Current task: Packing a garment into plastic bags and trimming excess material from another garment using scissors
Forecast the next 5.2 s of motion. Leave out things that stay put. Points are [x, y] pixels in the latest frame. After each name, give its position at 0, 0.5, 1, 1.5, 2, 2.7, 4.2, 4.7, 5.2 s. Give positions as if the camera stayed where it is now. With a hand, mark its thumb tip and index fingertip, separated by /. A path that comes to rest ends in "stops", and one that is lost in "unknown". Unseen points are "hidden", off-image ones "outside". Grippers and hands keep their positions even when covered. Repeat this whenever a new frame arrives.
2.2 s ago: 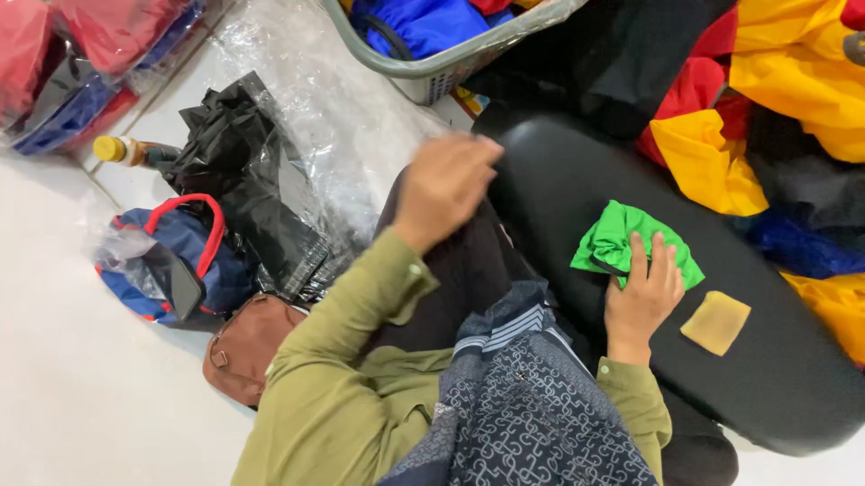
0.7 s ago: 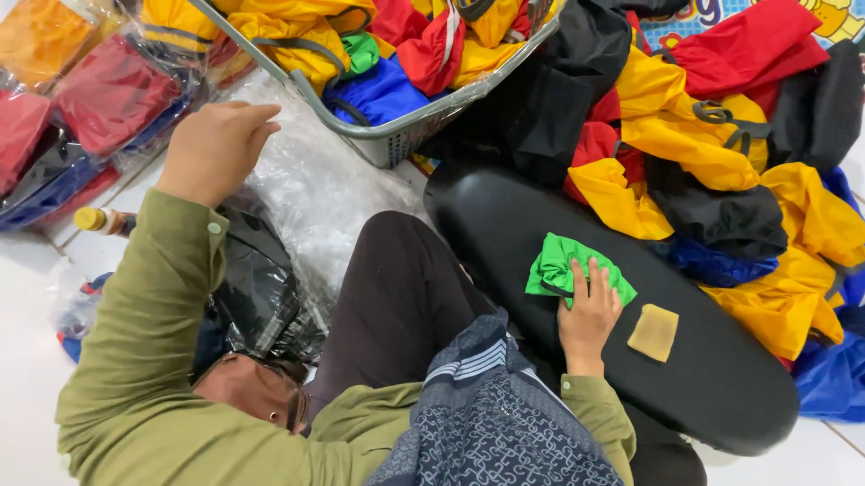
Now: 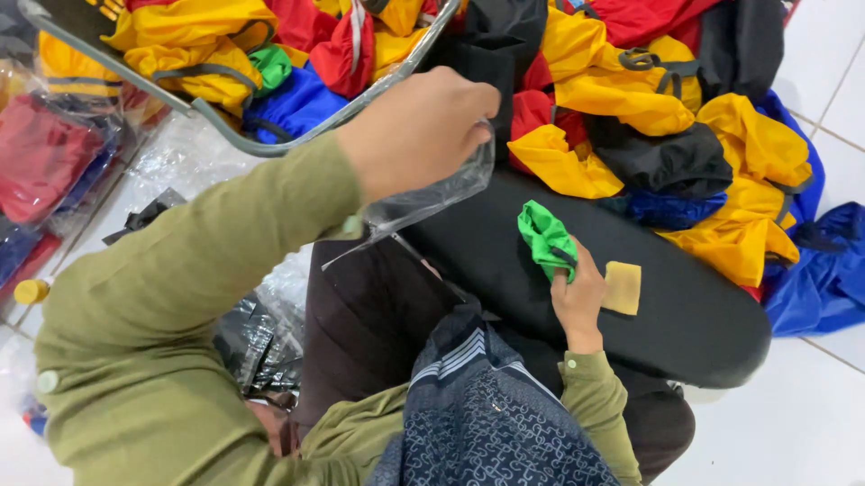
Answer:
green folded garment: [547, 239] [543, 269] [546, 266] [551, 265] [564, 270] [550, 276] [533, 293] [544, 281] [531, 284]
clear plastic bag: [430, 192] [463, 134] [460, 134] [461, 135] [463, 138] [467, 141] [493, 178] [499, 174] [508, 198]
left hand: [482, 128]/[459, 130] [559, 54]/[573, 51] [452, 228]/[465, 189] [470, 225]/[497, 196] [462, 217]/[469, 185] [473, 208]/[468, 207] [526, 247]/[535, 235] [537, 228]/[542, 218] [555, 263]/[562, 250]
right hand: [565, 262]/[566, 235] [560, 254]/[552, 248] [557, 249]/[553, 246] [569, 249]/[563, 247] [589, 260]/[579, 250] [573, 259]/[565, 247] [544, 270]/[540, 252] [561, 255]/[557, 243] [549, 278]/[545, 264]

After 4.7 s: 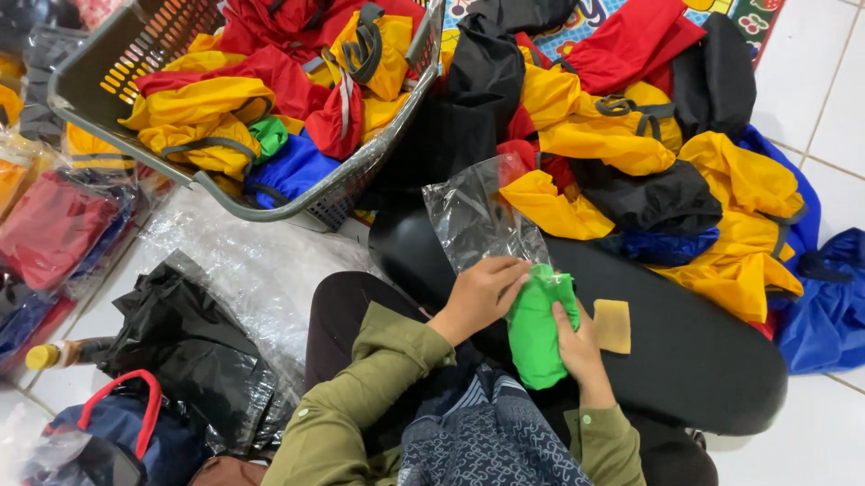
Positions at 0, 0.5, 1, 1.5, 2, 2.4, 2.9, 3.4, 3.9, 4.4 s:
green folded garment: [542, 328] [528, 333] [551, 319] [540, 283] [516, 267] [507, 244] [515, 239] [515, 248] [530, 259] [529, 322]
clear plastic bag: [487, 227] [499, 248] [496, 258] [509, 240] [510, 258] [509, 270] [521, 278] [515, 285] [538, 290] [573, 312]
left hand: [527, 278]/[531, 268] [547, 313]/[553, 299] [559, 328]/[576, 307] [571, 328]/[584, 302] [573, 350]/[588, 324] [564, 372]/[585, 317] [538, 299]/[552, 258] [480, 314]/[520, 272] [508, 305]/[507, 296] [576, 422]/[576, 383]
right hand: [556, 301]/[553, 288] [548, 325]/[543, 310] [569, 315]/[562, 313] [559, 344]/[565, 306] [540, 335]/[544, 309] [530, 286]/[537, 270] [552, 364]/[545, 352] [566, 293]/[585, 271] [639, 305]/[633, 264] [556, 351]/[575, 314]

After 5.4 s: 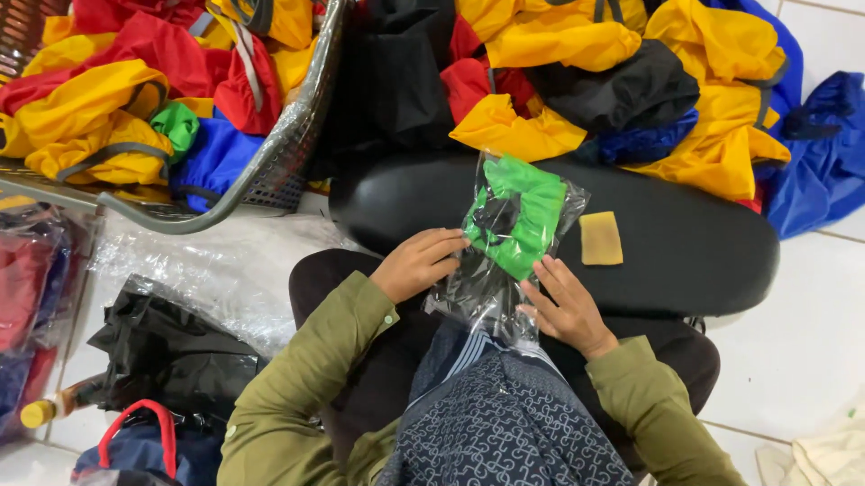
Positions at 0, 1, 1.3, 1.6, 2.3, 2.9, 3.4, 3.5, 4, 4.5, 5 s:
green folded garment: [516, 216] [512, 224] [513, 221] [512, 224] [505, 205] [504, 203] [507, 206] [507, 206] [505, 207] [509, 205] [509, 199]
clear plastic bag: [506, 246] [515, 222] [519, 220] [520, 218] [516, 205] [515, 201] [517, 204] [517, 204] [515, 205] [516, 201] [518, 196]
left hand: [460, 262]/[457, 259] [474, 232]/[466, 217] [493, 256]/[488, 254] [528, 251]/[548, 224] [516, 239]/[531, 208] [517, 229]/[528, 197] [520, 230]/[530, 200] [519, 232]/[529, 202] [518, 231]/[528, 201] [518, 231]/[528, 194] [519, 223]/[526, 189]
right hand: [521, 304]/[518, 283] [563, 234]/[551, 242] [559, 229]/[549, 239] [555, 228]/[550, 236] [491, 228]/[501, 180] [499, 214]/[504, 174] [496, 214]/[500, 179] [496, 215]/[500, 179] [496, 214]/[498, 178] [493, 226]/[498, 185] [494, 216]/[496, 178]

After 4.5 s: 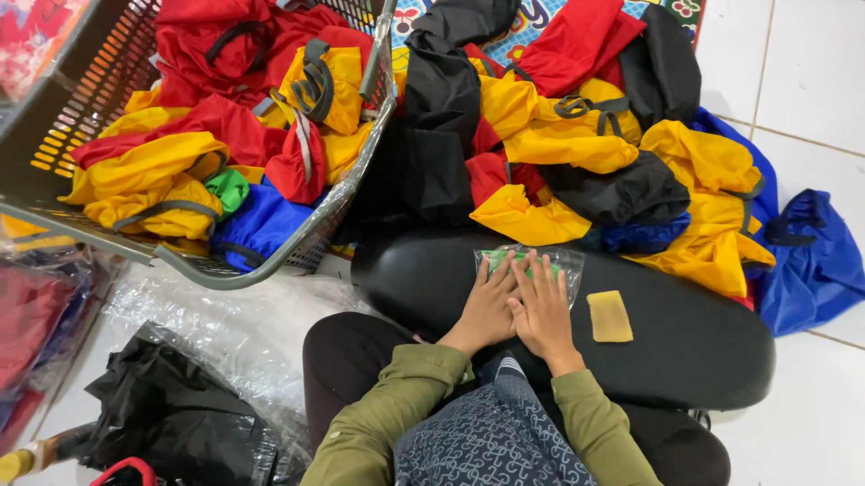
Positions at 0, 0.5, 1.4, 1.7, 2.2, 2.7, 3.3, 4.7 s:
green folded garment: [522, 281] [522, 276] [523, 277] [531, 283] [523, 299] [522, 282] [523, 280] [510, 271]
clear plastic bag: [528, 278] [530, 273] [529, 274] [535, 280] [526, 294] [523, 282] [523, 280] [506, 272]
tan flattened tape roll: [610, 316] [610, 316] [610, 316] [610, 316] [626, 277] [570, 230] stops
left hand: [529, 306]/[539, 272] [530, 299]/[538, 268] [529, 287]/[534, 250] [514, 271]/[508, 239] [504, 275]/[483, 236] [479, 295]/[481, 295] [492, 276]/[503, 269] [542, 287]/[546, 260]
right hand: [506, 300]/[512, 262] [507, 290]/[511, 256] [510, 303]/[524, 261] [530, 291]/[567, 257] [544, 278]/[590, 247] [530, 325]/[533, 325] [525, 308]/[526, 309] [519, 289]/[540, 252]

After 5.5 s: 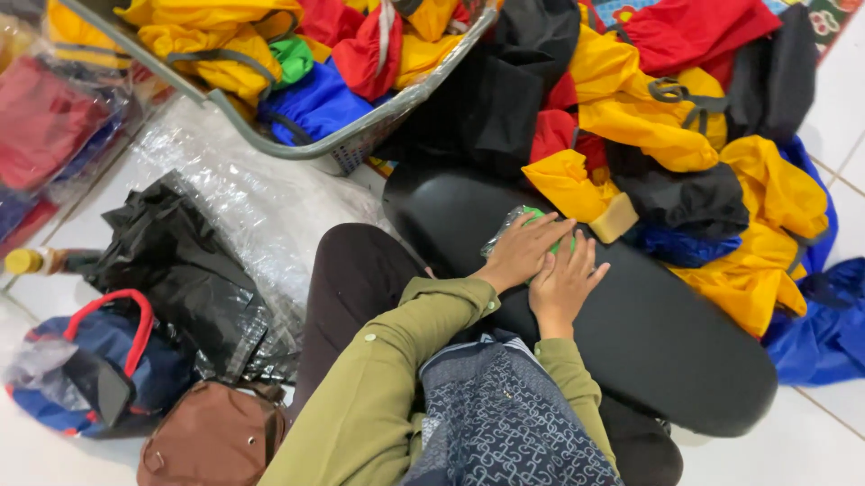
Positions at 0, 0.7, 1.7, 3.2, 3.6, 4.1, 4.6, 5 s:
green folded garment: [538, 236] [548, 270] [539, 264] [594, 349] [557, 359] [611, 368] [594, 341] [564, 304]
clear plastic bag: [534, 236] [552, 274] [541, 262] [594, 349] [558, 357] [608, 357] [596, 338] [562, 303]
black plastic mailer bag: hidden hidden [206, 300] [553, 226] [547, 225] [554, 223] stops
left hand: [554, 248]/[575, 222] [552, 275]/[556, 248] [164, 311]/[171, 321] [526, 291]/[538, 274] [521, 282]/[523, 271] [569, 311]/[587, 286] [584, 348]/[594, 319] [548, 321]/[554, 322]
right hand: [549, 255]/[567, 230] [544, 304]/[580, 310] [513, 282]/[553, 257] [611, 362]/[619, 340] [574, 357]/[584, 343] [611, 373]/[644, 370] [579, 372]/[647, 341] [564, 344]/[567, 340]

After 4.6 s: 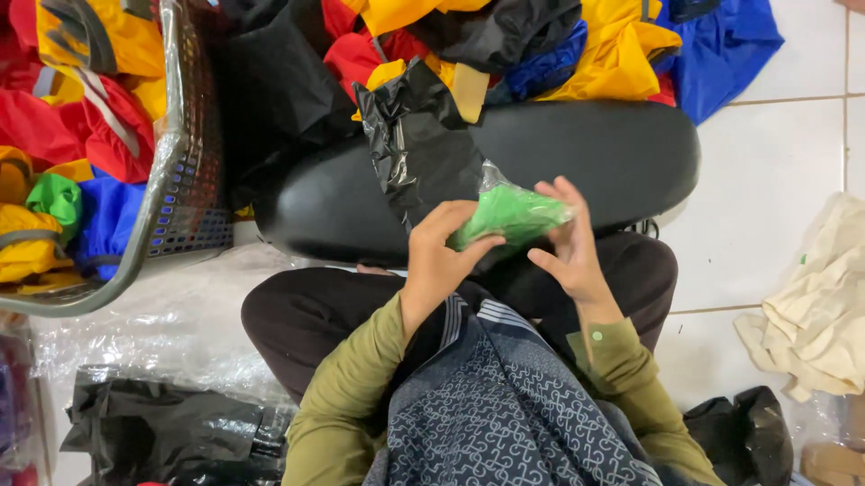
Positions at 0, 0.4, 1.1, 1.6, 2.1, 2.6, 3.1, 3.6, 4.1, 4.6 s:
green folded garment: [511, 220] [469, 208] [468, 211] [466, 205] [466, 194] [487, 202] [491, 238] [500, 216] [466, 224] [444, 205]
clear plastic bag: [511, 216] [466, 208] [467, 212] [463, 205] [466, 194] [484, 203] [487, 239] [497, 217] [466, 224] [444, 205]
black plastic mailer bag: [419, 146] [419, 146] [419, 146] [419, 146] [419, 146] [418, 145] [417, 141] [383, 165] [374, 170] [375, 137]
left hand: [504, 235]/[490, 205] [463, 235]/[469, 231] [444, 241]/[444, 238] [448, 225]/[444, 225] [445, 210]/[434, 195] [434, 212]/[427, 203] [433, 209]/[433, 209] [426, 222]/[437, 210] [431, 228]/[442, 199] [420, 249]/[387, 224]
right hand: [523, 254]/[559, 181] [498, 239]/[498, 233] [502, 232]/[514, 246] [453, 241]/[444, 202] [457, 220]/[444, 194] [483, 233]/[484, 192] [486, 263]/[477, 231] [495, 237]/[482, 212] [454, 263]/[469, 229] [436, 241]/[437, 209]

